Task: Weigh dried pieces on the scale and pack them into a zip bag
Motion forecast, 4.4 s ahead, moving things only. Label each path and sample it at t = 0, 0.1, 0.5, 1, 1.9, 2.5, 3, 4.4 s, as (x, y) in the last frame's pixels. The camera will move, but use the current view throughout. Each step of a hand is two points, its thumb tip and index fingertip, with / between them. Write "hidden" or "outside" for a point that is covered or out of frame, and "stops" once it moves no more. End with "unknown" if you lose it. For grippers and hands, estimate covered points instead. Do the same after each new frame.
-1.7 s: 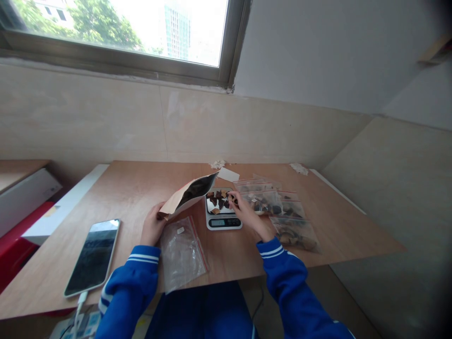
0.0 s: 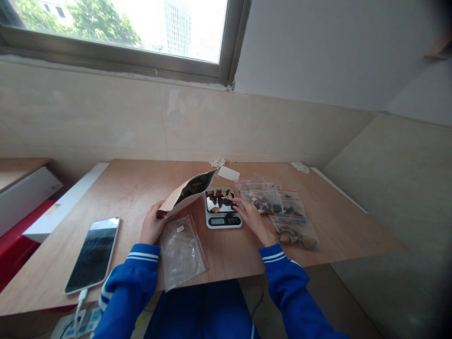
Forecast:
right hand: (235, 206)/(231, 201) (239, 202)/(235, 198) (239, 200)/(231, 191) (223, 200)/(218, 190) (230, 215)/(228, 214) (227, 217)/(226, 217) (231, 205)/(229, 207) (222, 197)/(217, 194)

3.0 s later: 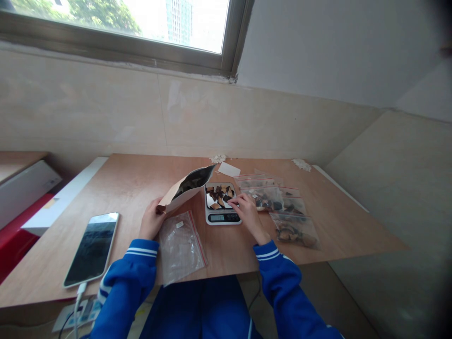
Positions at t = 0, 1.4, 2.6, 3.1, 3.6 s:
brown paper pouch with red label: (186, 188) (188, 188) (187, 212) (180, 207) (179, 198)
left hand: (167, 211)/(167, 200) (168, 210)/(167, 199) (154, 203)/(152, 193) (156, 202)/(151, 192) (161, 205)/(158, 197)
right hand: (231, 202)/(229, 204) (223, 194)/(217, 191) (180, 214)/(176, 205) unknown

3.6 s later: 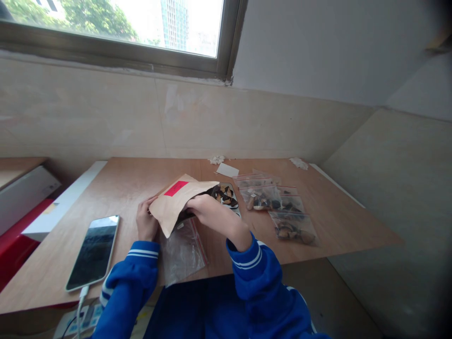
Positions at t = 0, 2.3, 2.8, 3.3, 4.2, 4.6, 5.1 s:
brown paper pouch with red label: (179, 200) (188, 191) (193, 193) (187, 192) (169, 176) stops
clear zip bag: (183, 252) (183, 252) (183, 252) (183, 252) (183, 252) (184, 247) (194, 216)
left hand: (161, 207)/(158, 199) (156, 206)/(147, 200) (159, 207)/(151, 200) (162, 206)/(159, 196) (169, 206)/(161, 211) (165, 211)/(157, 206) (199, 229)/(199, 238)

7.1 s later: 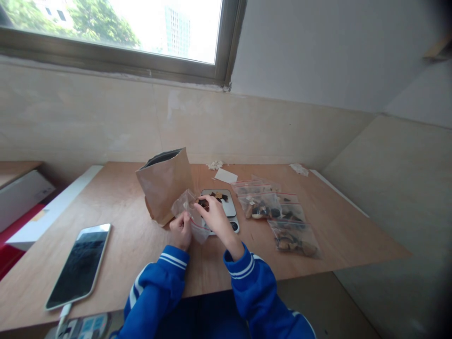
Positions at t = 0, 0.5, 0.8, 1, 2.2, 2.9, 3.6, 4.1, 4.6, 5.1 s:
bunch of dried brown pieces: (203, 204) (209, 201) (212, 199) (220, 198) hidden (216, 203) (215, 196) (191, 216) stops
right hand: (192, 205)/(193, 202) (204, 205)/(206, 190) (211, 203)/(212, 195) (218, 199)/(218, 198) (191, 198)/(192, 202) (211, 205)/(211, 201) (205, 195)/(207, 190) (230, 200)/(222, 194) (240, 211)/(234, 207) (206, 195)/(203, 189)

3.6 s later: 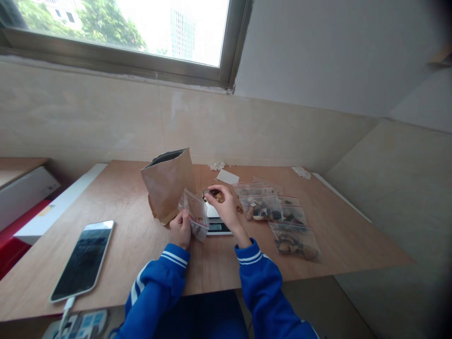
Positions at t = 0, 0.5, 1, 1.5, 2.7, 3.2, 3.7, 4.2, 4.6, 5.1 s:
clear zip bag: (196, 216) (194, 216) (194, 216) (195, 217) (193, 217) (187, 234) (207, 240) (211, 238) stops
bunch of dried brown pieces: (218, 196) (194, 215) (193, 215) (194, 215) (193, 215) (189, 239) (206, 247) (211, 245) stops
left hand: (186, 211)/(186, 224) (184, 210)/(186, 225) (184, 211)/(186, 224) (184, 211)/(187, 225) (181, 210)/(185, 224) (163, 223)/(170, 223) (188, 221)/(189, 225) stops
right hand: (207, 195)/(209, 190) (231, 201)/(223, 195) (241, 212)/(235, 208) (208, 195)/(205, 189) (200, 217)/(206, 201) (200, 231)/(190, 228) (225, 227)/(222, 228) (237, 225)/(232, 223) (239, 227)/(235, 225) (240, 227)/(235, 225)

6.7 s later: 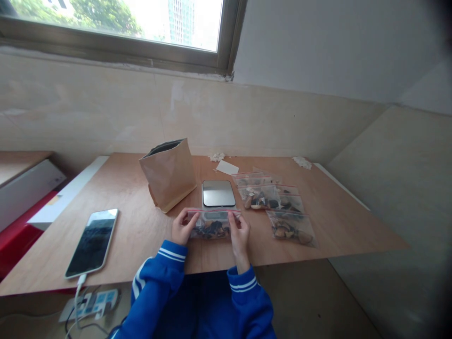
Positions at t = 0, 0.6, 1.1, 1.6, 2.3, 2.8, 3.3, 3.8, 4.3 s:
left hand: (199, 214)/(198, 213) (199, 214)/(198, 213) (200, 215)/(199, 214) (204, 218)/(204, 218) (207, 220)/(207, 220) (210, 221)/(208, 222) (210, 221)/(209, 220) (201, 213)/(206, 220) (184, 208)/(201, 217)
right hand: (230, 213)/(227, 213) (231, 214)/(227, 213) (222, 217)/(221, 216) (220, 218)/(219, 217) (217, 220)/(215, 219) (215, 222)/(215, 223) (213, 221)/(213, 221) (218, 218)/(216, 219) (245, 212)/(234, 220)

